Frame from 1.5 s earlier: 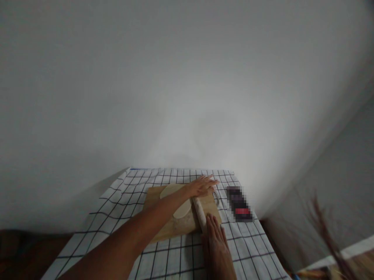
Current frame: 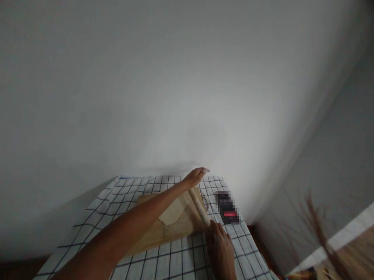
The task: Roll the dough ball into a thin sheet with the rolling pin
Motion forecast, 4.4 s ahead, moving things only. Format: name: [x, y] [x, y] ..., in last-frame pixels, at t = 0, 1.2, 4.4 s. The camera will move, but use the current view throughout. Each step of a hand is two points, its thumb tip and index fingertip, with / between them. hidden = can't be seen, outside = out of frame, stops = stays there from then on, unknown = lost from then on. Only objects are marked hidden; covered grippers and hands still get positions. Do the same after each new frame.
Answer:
wooden rolling pin: [199, 207] [193, 213] [223, 207]
left hand: [202, 169]/[206, 171] [208, 172]/[211, 172] [174, 194]/[174, 194]
right hand: [209, 231]/[208, 223] [203, 238]/[202, 227] [225, 228]/[221, 223]

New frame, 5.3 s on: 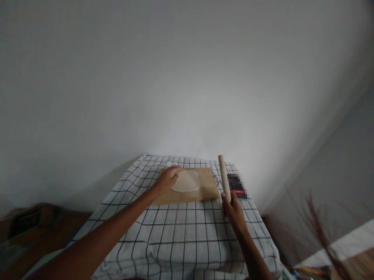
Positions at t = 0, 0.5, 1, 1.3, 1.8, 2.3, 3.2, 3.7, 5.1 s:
wooden rolling pin: [225, 181] [198, 187] [204, 183] [203, 186] [199, 190] [192, 180] [192, 185] [192, 181] [190, 178]
left hand: [180, 175]/[183, 171] [182, 166]/[187, 164] [196, 173]/[201, 169] [197, 178]/[199, 171] [189, 185]/[194, 177] [184, 174]/[185, 167] [185, 181]/[188, 174] [185, 176]/[187, 170] [181, 173]/[182, 168]
right hand: [223, 194]/[223, 197] [209, 195]/[216, 202] [213, 176]/[213, 177] [214, 183]/[213, 182] [206, 192]/[212, 192] [203, 173]/[202, 174] [202, 178]/[201, 177] unknown

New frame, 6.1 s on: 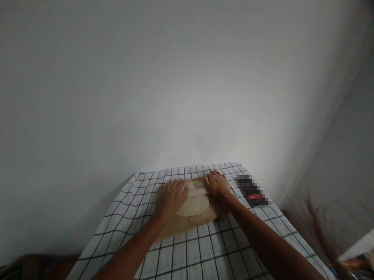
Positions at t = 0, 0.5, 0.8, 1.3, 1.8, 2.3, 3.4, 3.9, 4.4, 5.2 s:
wooden rolling pin: [195, 193] [194, 184] [193, 188] [196, 212] [193, 198] [197, 191] [194, 200] [198, 193] [196, 211] [200, 191]
left hand: [187, 188]/[187, 183] [184, 170]/[182, 174] [182, 182]/[185, 181] [175, 225]/[182, 206] [181, 199]/[184, 191] [188, 179]/[190, 175] [184, 201]/[187, 186] [189, 185]/[193, 176] [186, 244]/[190, 218] [201, 172]/[206, 169]
right hand: [205, 177]/[207, 179] [203, 173]/[206, 171] [204, 177]/[205, 177] [210, 213]/[205, 203] [206, 193]/[203, 191] [211, 185]/[208, 181] [209, 188]/[207, 190] [214, 186]/[210, 183] [213, 192]/[208, 190] [207, 189]/[206, 187]

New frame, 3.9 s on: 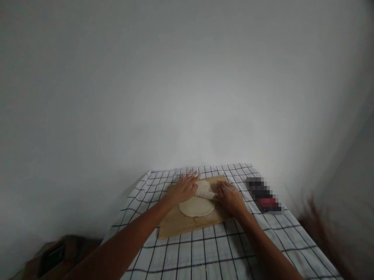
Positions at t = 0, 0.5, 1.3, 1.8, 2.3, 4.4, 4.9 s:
wooden rolling pin: [205, 194] [202, 212] [207, 192] [212, 187] [207, 192] [206, 193] [216, 188]
left hand: [196, 185]/[200, 176] [191, 244]/[195, 219] [208, 172]/[214, 169] [219, 162]/[221, 166] [200, 180]/[204, 172] [196, 176]/[200, 170] [214, 169]/[217, 168]
right hand: [221, 187]/[217, 184] [219, 194]/[215, 191] [213, 190]/[213, 188] [220, 187]/[218, 186] [216, 191]/[215, 190] [214, 200]/[220, 192] [222, 190]/[226, 190]

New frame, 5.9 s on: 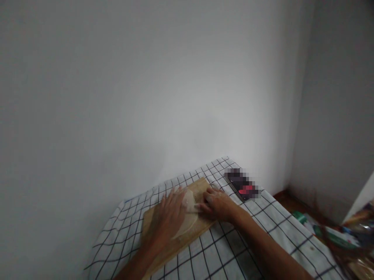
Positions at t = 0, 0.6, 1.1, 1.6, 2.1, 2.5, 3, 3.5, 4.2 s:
wooden rolling pin: [192, 208] [199, 191] [194, 214] [194, 204] [193, 200] [193, 222] [191, 204] [189, 197] [192, 224]
left hand: [184, 206]/[189, 193] [194, 174]/[196, 173] [182, 207]/[186, 196] [182, 196]/[183, 187] [180, 192]/[181, 186] [183, 226]/[186, 209] [180, 198]/[180, 191] [177, 184]/[176, 184] [182, 243]/[182, 222]
right hand: [200, 205]/[205, 201] [212, 182]/[213, 184] [208, 193]/[213, 197] [202, 187]/[203, 185] [201, 183]/[200, 181] [209, 219]/[204, 211] [197, 184]/[200, 184] [194, 177]/[197, 176] [208, 224]/[207, 215]

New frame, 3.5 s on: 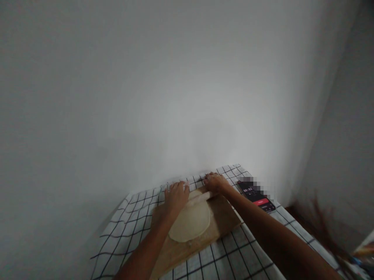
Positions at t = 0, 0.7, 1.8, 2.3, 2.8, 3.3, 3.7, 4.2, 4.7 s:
wooden rolling pin: [198, 200] [204, 231] [196, 202] [194, 194] [194, 204] [185, 237] [182, 232] [191, 206] [192, 202]
left hand: [187, 185]/[185, 185] [193, 249]/[194, 226] [186, 188]/[186, 186] [187, 176]/[185, 183] unknown
right hand: [204, 181]/[206, 180] [221, 234]/[219, 223] [203, 188]/[205, 188] [205, 179]/[206, 178] [204, 195]/[204, 190] [199, 238]/[193, 222] [198, 233]/[193, 221] [198, 198]/[200, 193] [202, 190]/[203, 187]

